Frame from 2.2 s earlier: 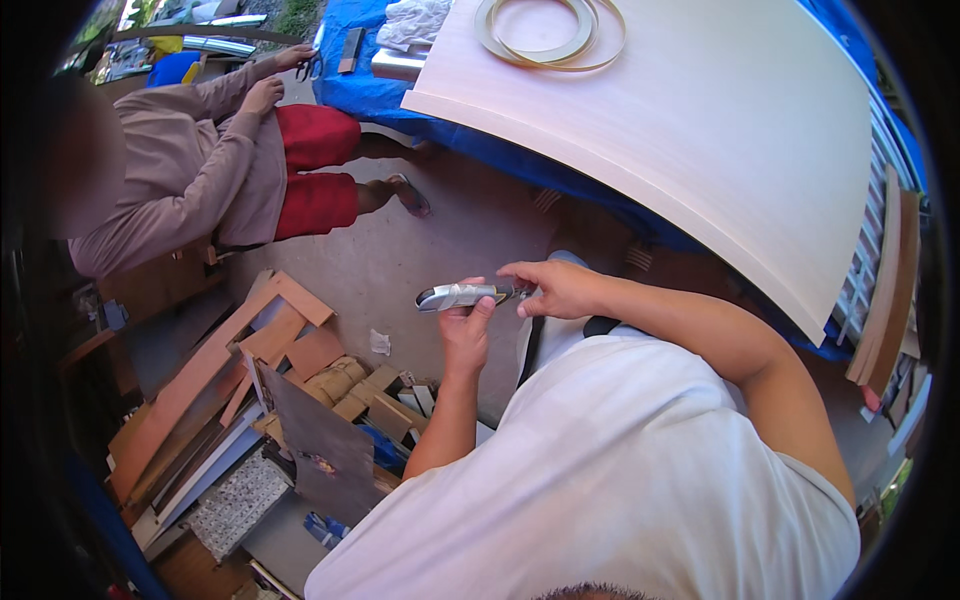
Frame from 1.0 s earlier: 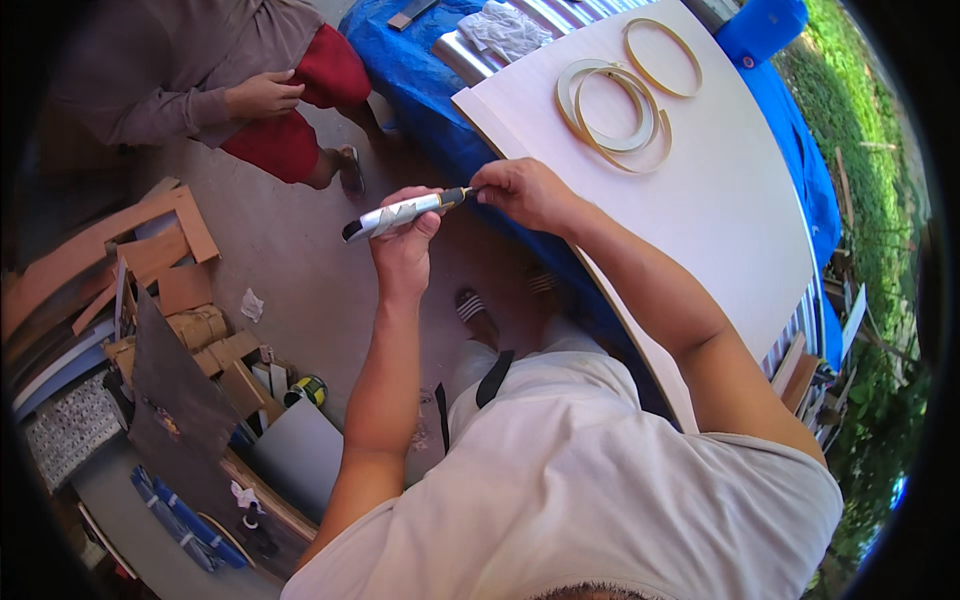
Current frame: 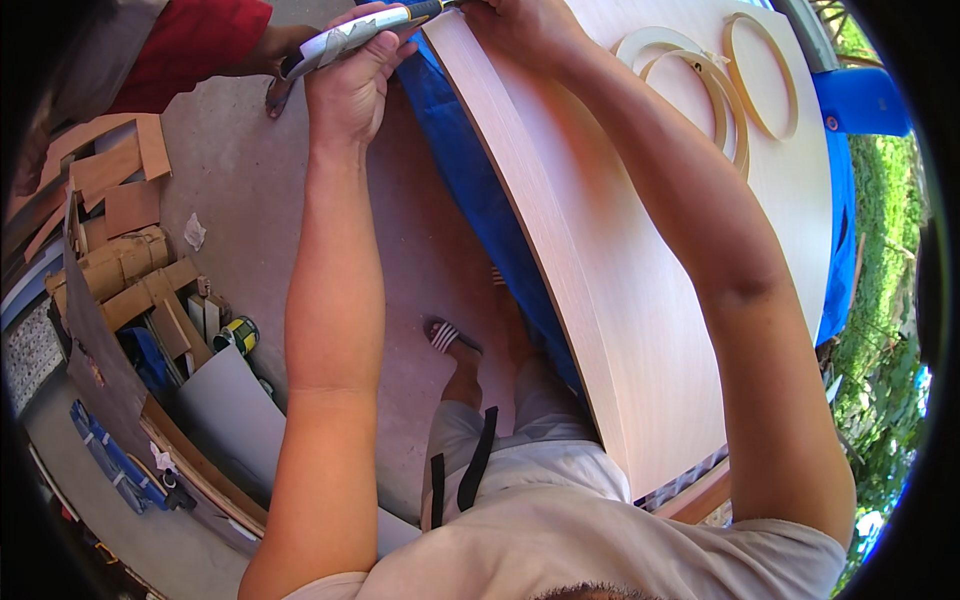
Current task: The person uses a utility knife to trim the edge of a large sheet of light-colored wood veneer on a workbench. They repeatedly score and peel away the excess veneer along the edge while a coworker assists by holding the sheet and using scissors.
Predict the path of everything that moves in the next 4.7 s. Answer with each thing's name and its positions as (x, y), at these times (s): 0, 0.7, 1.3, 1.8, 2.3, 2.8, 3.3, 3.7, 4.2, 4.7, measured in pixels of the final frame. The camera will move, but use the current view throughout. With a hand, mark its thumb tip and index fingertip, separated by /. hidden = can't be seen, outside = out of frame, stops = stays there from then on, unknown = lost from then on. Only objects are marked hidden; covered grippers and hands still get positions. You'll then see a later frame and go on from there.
silver utility knife with black and yellow trim: (362, 31) (363, 40) (362, 40) (366, 46) (375, 64) (397, 91) (425, 134) (454, 179) (494, 236) (521, 297)
left hand: (378, 33)/(370, 8) (373, 50)/(365, 14) (371, 51)/(363, 17) (373, 57)/(363, 22) (391, 74)/(383, 35) (413, 102)/(406, 62) (443, 144)/(435, 104) (471, 191)/(469, 154) (514, 252)/(512, 229) (543, 310)/(542, 295)
right hand: (473, 5)/(469, 5) (466, 5)/(468, 7) (465, 6)/(473, 8) (471, 7)/(478, 11) (478, 29)/(484, 30) (503, 60)/(509, 63) (529, 102)/(534, 104) (555, 151)/(559, 150) (586, 207)/(589, 209) (605, 266)/(607, 266)

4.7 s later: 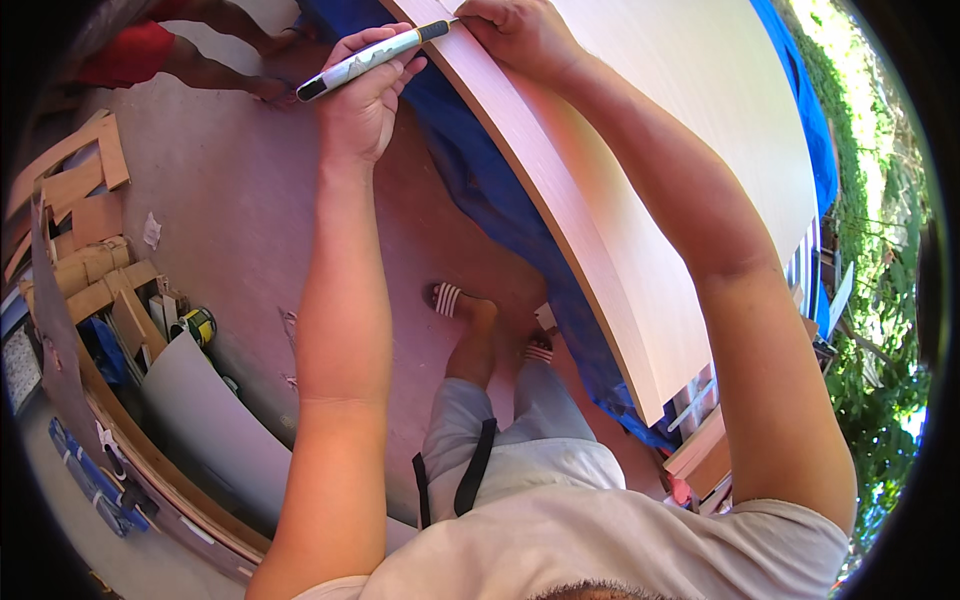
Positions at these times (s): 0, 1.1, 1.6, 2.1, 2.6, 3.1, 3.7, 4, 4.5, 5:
silver utility knife with black and yellow trim: (375, 58) (454, 172) (496, 234) (535, 302) (566, 353) (587, 390) (601, 421) (613, 444) (472, 522) (334, 465)
left hand: (396, 56)/(386, 32) (476, 176)/(467, 151) (517, 240)/(512, 219) (554, 308)/(552, 291) (582, 355)/(582, 345) (595, 390)/(601, 383) (608, 418)/(615, 417) (618, 448)/(628, 444) (478, 513)/(486, 511) (334, 476)/(333, 470)
right hand: (467, 20)/(470, 20) (540, 124)/(545, 126) (571, 187)/(571, 179) (600, 252)/(602, 248) (623, 306)/(625, 304) (636, 346)/(639, 348) (646, 382)/(649, 383) (653, 416)/(652, 412) (636, 389)/(674, 352) (598, 330)/(653, 306)

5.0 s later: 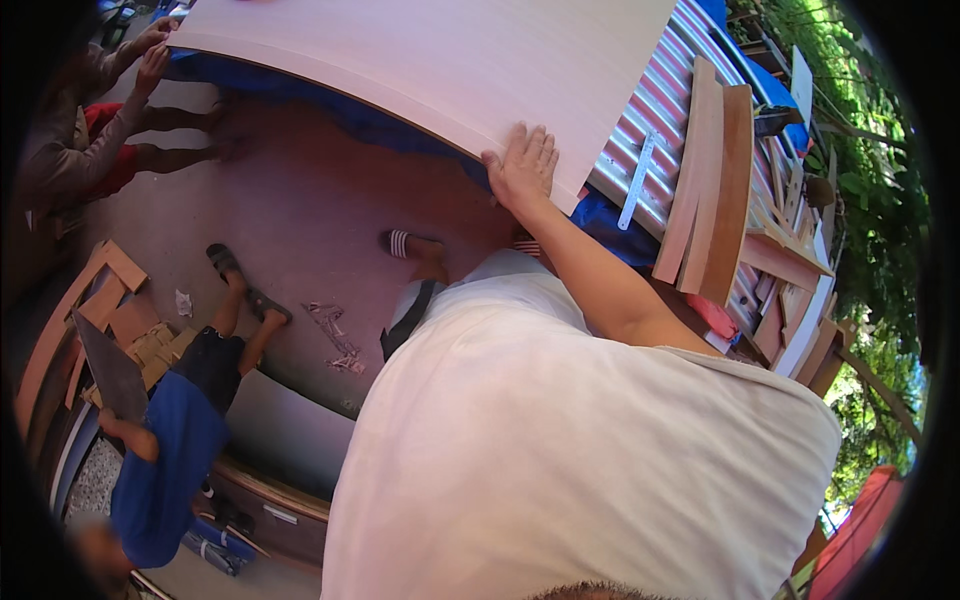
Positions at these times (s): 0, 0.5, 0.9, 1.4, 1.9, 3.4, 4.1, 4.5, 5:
silver utility knife with black and yellow trim: (334, 363) (279, 365) hidden hidden hidden (315, 385) (281, 354) (279, 295) (367, 305)
left hand: (371, 409)/(370, 404) (288, 359)/(287, 355) (273, 345)/(273, 342) (252, 367)/(251, 365) (250, 392)/(250, 391) (328, 373)/(327, 376) (293, 349)/(290, 344) (288, 301)/(286, 288) (386, 323)/(388, 306)
right hand: (472, 159)/(514, 121) (406, 145)/(444, 104) (378, 139)/(408, 92) (286, 172)/(282, 124) (258, 182)/(226, 157) (170, 81)/(178, 40) (276, 237)/(282, 229) (345, 255)/(321, 227) (410, 312)/(395, 286)

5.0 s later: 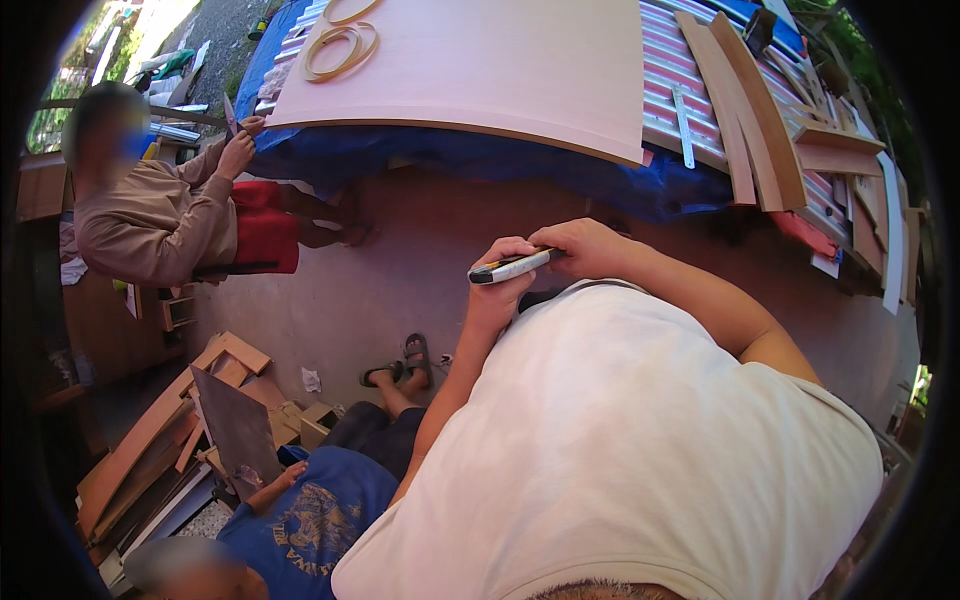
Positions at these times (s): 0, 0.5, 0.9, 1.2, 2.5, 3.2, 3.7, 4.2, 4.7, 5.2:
silver utility knife with black and yellow trim: (513, 265) (670, 171) (742, 162) (721, 146) (614, 68) (603, 70) (599, 60) (626, 75) (698, 97) (761, 148)
left hand: (533, 274)/(531, 253) (561, 165)/(550, 128) (575, 193)/(575, 156) (604, 210)/(612, 180) (371, 168)/(353, 141) (316, 146)/(295, 138) (313, 151)/(298, 140) (352, 162)/(335, 143) (412, 151)/(391, 134) (586, 181)/(578, 155)
right hand: (550, 268)/(532, 248) (678, 189)/(672, 176) (736, 177)/(724, 175) (722, 162)/(711, 158) (602, 81)/(612, 87) (589, 78)/(603, 85) (584, 67)/(600, 72) (615, 83)/(621, 89) (690, 115)/(684, 112) (754, 164)/(743, 158)

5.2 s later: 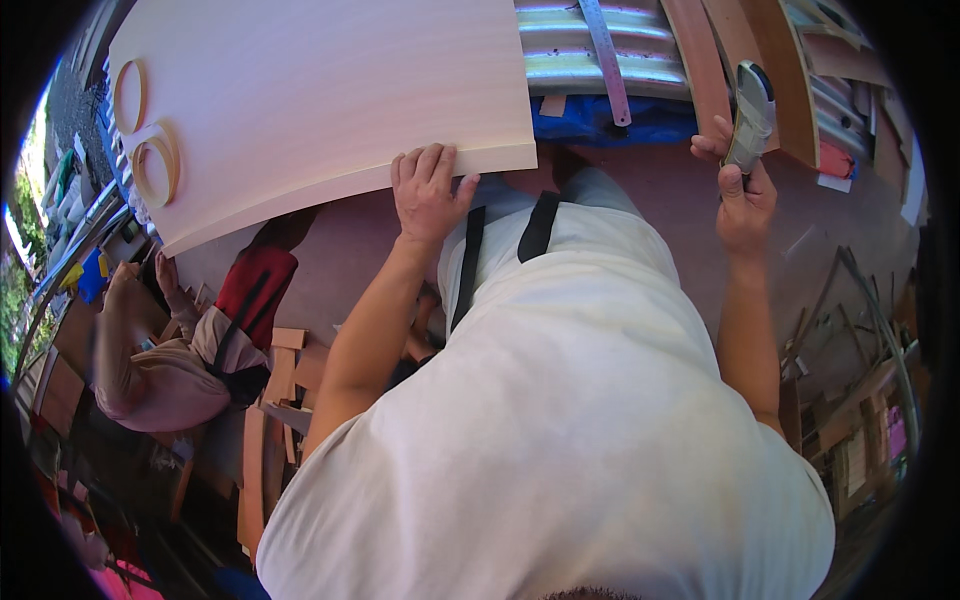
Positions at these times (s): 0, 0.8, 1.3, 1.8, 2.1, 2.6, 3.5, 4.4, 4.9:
silver utility knife with black and yellow trim: (750, 120) (597, 130) (485, 261) (411, 209) (364, 213) (362, 223) (369, 226) (413, 219) (450, 215)
left hand: (475, 178)/(451, 148) (510, 206)/(476, 156) (490, 285)/(482, 246) (413, 241)/(387, 209) (369, 236)/(345, 211) (368, 239)/(343, 214) (379, 231)/(349, 221) (426, 222)/(395, 212) (466, 219)/(435, 209)
right hand: (730, 168)/(715, 122) (621, 161)/(611, 118) (528, 253)/(501, 229) (437, 134)/(427, 130) (375, 133)/(372, 132) (372, 140)/(372, 138) (374, 141)/(374, 139) (417, 137)/(411, 143) (455, 130)/(457, 130)

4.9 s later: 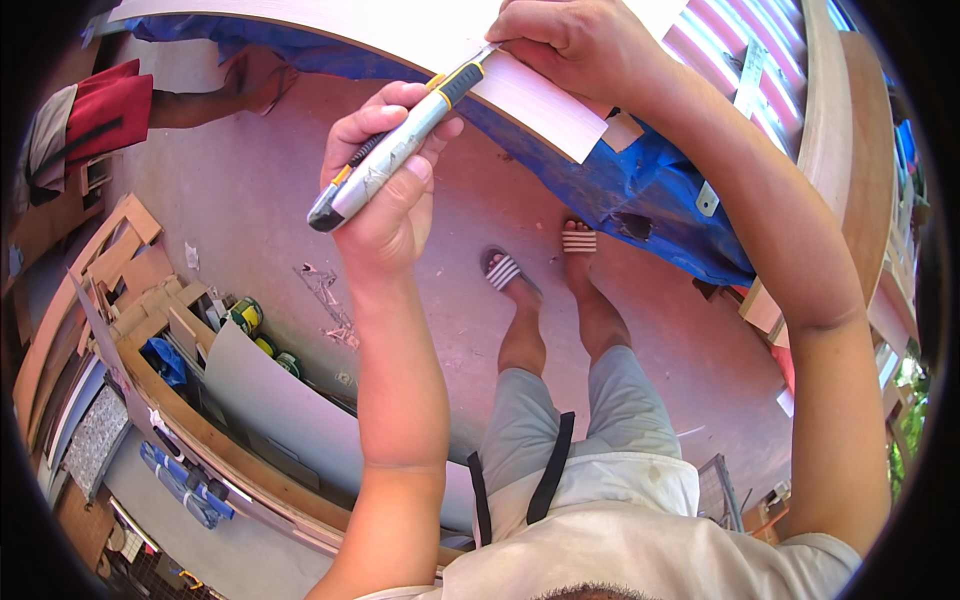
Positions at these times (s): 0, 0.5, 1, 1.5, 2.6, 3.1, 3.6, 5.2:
silver utility knife with black and yellow trim: (399, 144) (466, 192) (575, 284) (309, 405) (143, 159) (130, 51) (135, 49) (156, 52)
left hand: (418, 165)/(390, 103) (495, 217)/(468, 155) (594, 316)/(585, 274) (329, 416)/(309, 398) (129, 176)/(116, 141) (124, 62)/(116, 40) (131, 58)/(127, 37) (151, 63)/(144, 38)
right hand: (512, 45)/(518, 44) (567, 93)/(568, 82) (662, 206)/(656, 185) (431, 169)/(415, 49) (226, 52)/(228, 46) outside outside outside

